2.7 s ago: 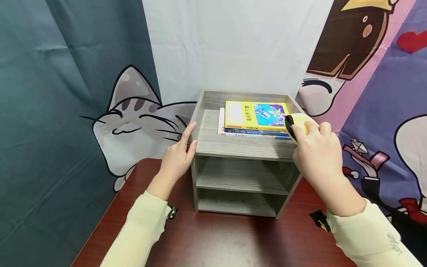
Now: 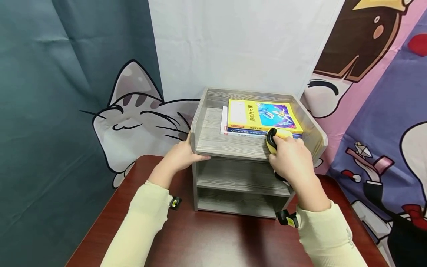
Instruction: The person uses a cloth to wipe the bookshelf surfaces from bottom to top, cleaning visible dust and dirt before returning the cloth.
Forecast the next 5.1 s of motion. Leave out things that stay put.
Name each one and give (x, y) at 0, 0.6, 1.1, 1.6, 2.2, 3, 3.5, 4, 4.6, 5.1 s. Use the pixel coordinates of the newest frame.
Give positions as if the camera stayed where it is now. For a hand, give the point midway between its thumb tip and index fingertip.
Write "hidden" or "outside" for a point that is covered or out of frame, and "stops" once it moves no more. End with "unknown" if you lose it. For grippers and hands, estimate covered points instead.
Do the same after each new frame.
yellow and black cleaning cloth: (276, 140) (259, 139) (244, 137) (233, 136) (219, 136) (205, 137) (203, 132) (201, 142) (206, 131) (209, 122)
left hand: (203, 141) (203, 143) (203, 143) (202, 142) (202, 144) (197, 143) (197, 146) (195, 146) (201, 146) (201, 145)
right hand: (275, 146) (257, 146) (242, 144) (232, 144) (217, 141) (204, 133) (204, 120) (202, 130) (206, 120) (208, 111)

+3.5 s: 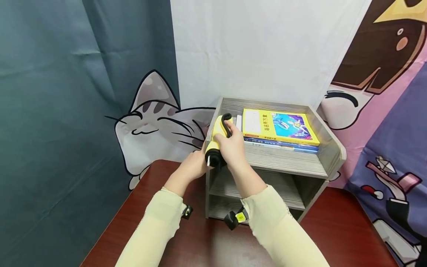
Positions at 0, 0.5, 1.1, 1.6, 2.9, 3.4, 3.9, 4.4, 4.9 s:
yellow and black cleaning cloth: (218, 139) (216, 149) (221, 139) (223, 129) (225, 122) (224, 124) (220, 140) (221, 141) (224, 128)
right hand: (219, 128) (217, 137) (220, 128) (223, 119) (226, 113) (223, 114) (220, 130) (222, 132) (228, 120)

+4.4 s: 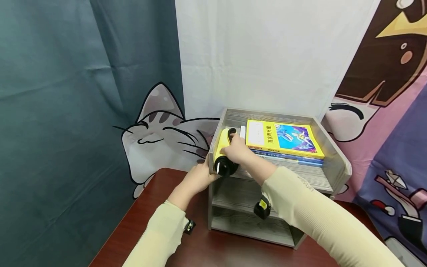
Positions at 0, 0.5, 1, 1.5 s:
yellow and black cleaning cloth: (225, 151) (228, 138) (230, 133) (238, 103)
right hand: (226, 142) (232, 130) (233, 123) (238, 101)

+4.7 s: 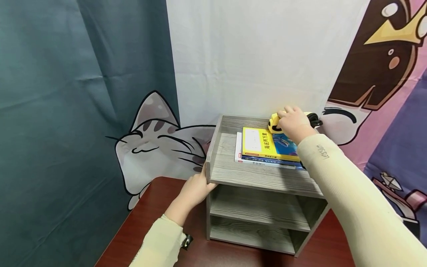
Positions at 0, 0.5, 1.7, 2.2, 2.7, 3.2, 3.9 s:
yellow and black cleaning cloth: (284, 122) (297, 123) (324, 128) (330, 136) (334, 145) (338, 156) (329, 195)
right hand: (286, 128) (298, 130) (301, 137) (304, 145) (307, 153) (313, 167) (309, 180)

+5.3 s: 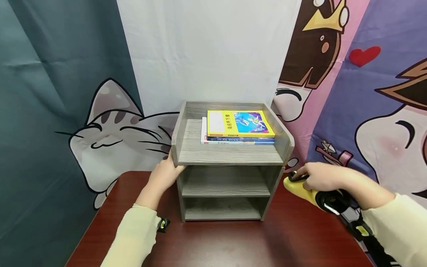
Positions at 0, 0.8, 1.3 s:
yellow and black cleaning cloth: (311, 193) (283, 203) hidden
left hand: (180, 154) (173, 182) unknown
right hand: (299, 185) (280, 200) unknown

